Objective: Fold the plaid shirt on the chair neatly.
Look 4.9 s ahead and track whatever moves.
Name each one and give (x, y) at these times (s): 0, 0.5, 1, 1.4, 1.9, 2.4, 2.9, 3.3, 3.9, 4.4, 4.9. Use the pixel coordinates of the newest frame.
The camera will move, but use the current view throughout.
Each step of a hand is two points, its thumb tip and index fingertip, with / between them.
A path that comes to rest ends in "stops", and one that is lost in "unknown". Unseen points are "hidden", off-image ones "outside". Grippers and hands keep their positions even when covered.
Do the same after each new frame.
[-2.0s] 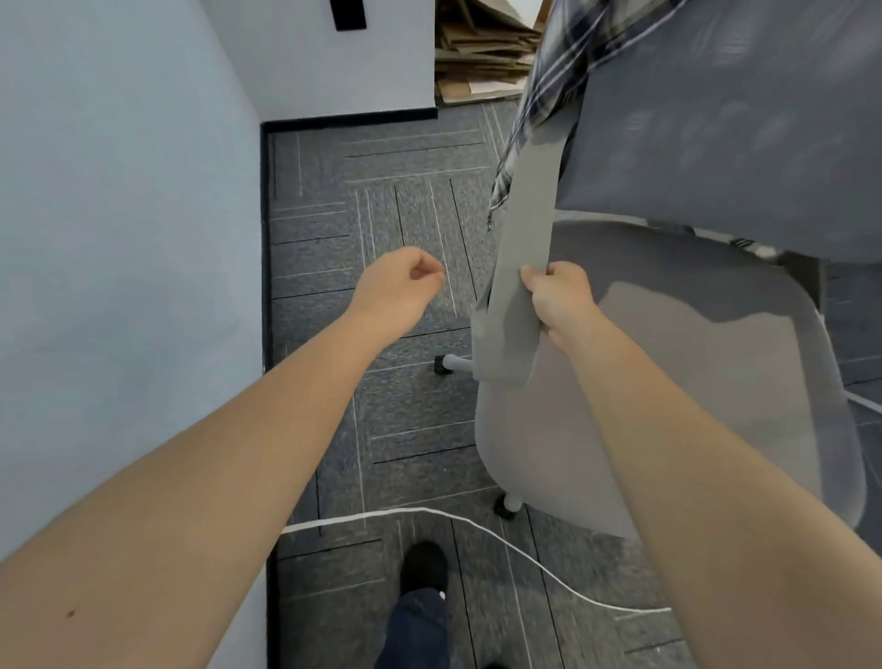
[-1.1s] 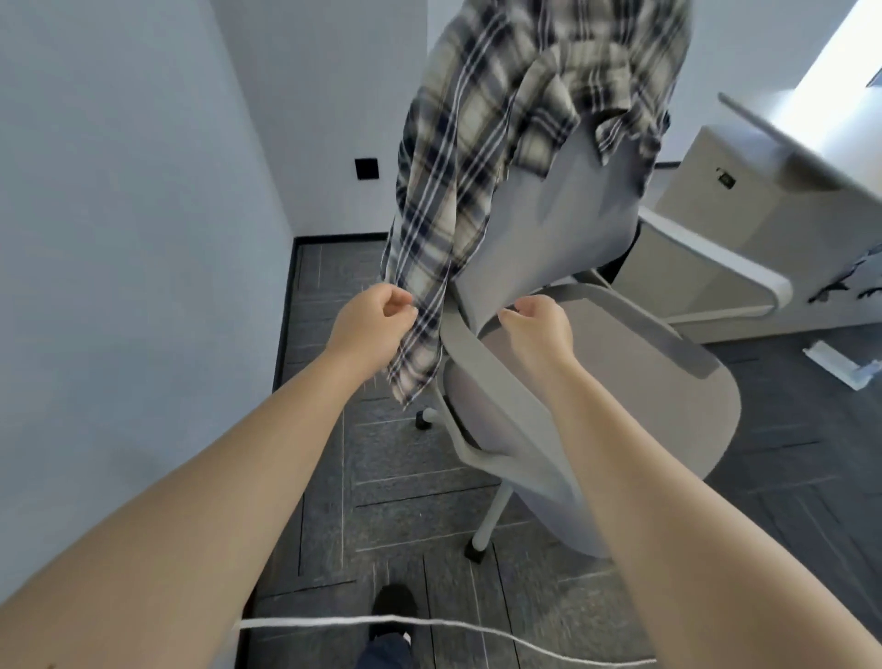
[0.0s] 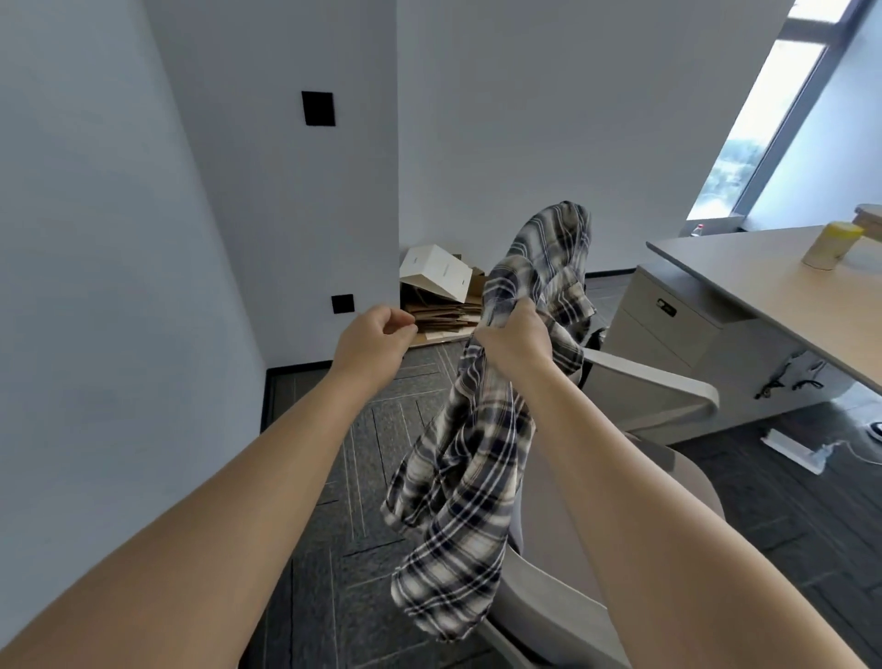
gray office chair draped with plaid shirt: (531, 435) (597, 532) (657, 572) (709, 570) (715, 510) (764, 454) (871, 417) outside outside outside (843, 490)
left hand: (412, 318)/(414, 314) (493, 370)/(486, 354) (595, 376)/(558, 315) (679, 341)/(631, 378) (672, 306)/(651, 344) (768, 287)/(736, 314) outside/(849, 305) outside outside outside outside
right hand: (488, 330)/(513, 301) (586, 432)/(592, 400) (666, 409)/(719, 433) (734, 446)/(881, 498) (749, 417)/(879, 465) (821, 380)/outside outside outside outside outside outside

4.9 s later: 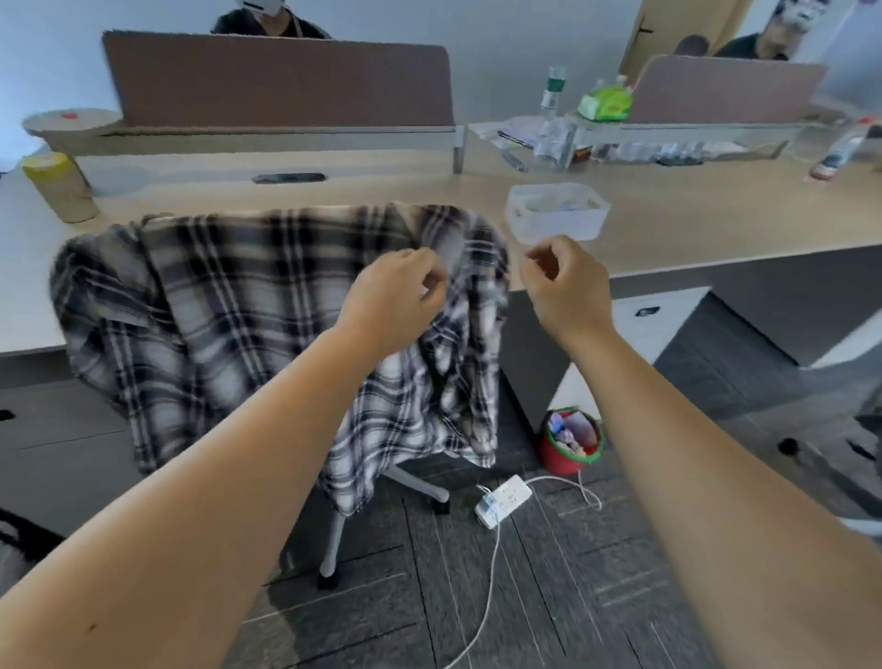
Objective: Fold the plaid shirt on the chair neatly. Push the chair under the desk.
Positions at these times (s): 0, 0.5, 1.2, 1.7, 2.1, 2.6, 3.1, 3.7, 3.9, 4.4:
gray mesh-back office chair: (861, 435) (861, 435) (861, 435) (861, 435) (861, 435) (861, 435) outside outside outside outside
left hand: (442, 271)/(437, 273) outside outside outside outside outside outside outside outside outside
right hand: (524, 251)/(524, 254) outside outside outside outside outside outside outside outside outside

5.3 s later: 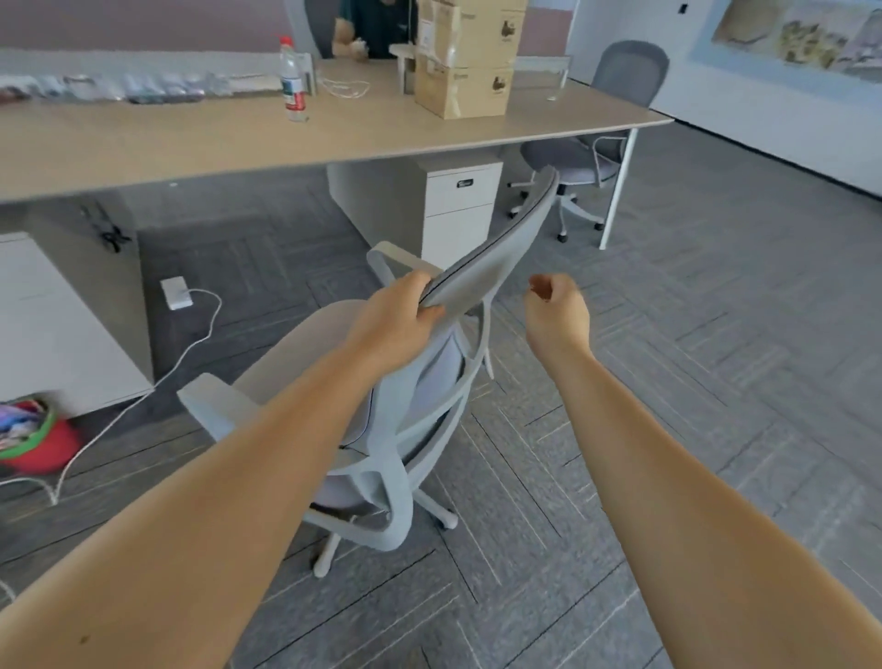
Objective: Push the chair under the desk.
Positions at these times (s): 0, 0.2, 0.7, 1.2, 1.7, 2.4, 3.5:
gray mesh-back office chair: (407, 379) (395, 387) (396, 377) (367, 355) (325, 311) (287, 253) (268, 212)
left hand: (440, 299)/(432, 289) (384, 303)/(384, 281) (435, 265)/(387, 250) (365, 253)/(318, 233) (285, 198)/(238, 181) (230, 128)/(195, 115) (220, 91)/(193, 80)
right hand: (536, 288)/(534, 272) (509, 279)/(527, 252) (469, 265)/(493, 208) (406, 247)/(439, 218) (325, 192)/(359, 169) (263, 122)/(294, 115) (243, 83)/(270, 83)

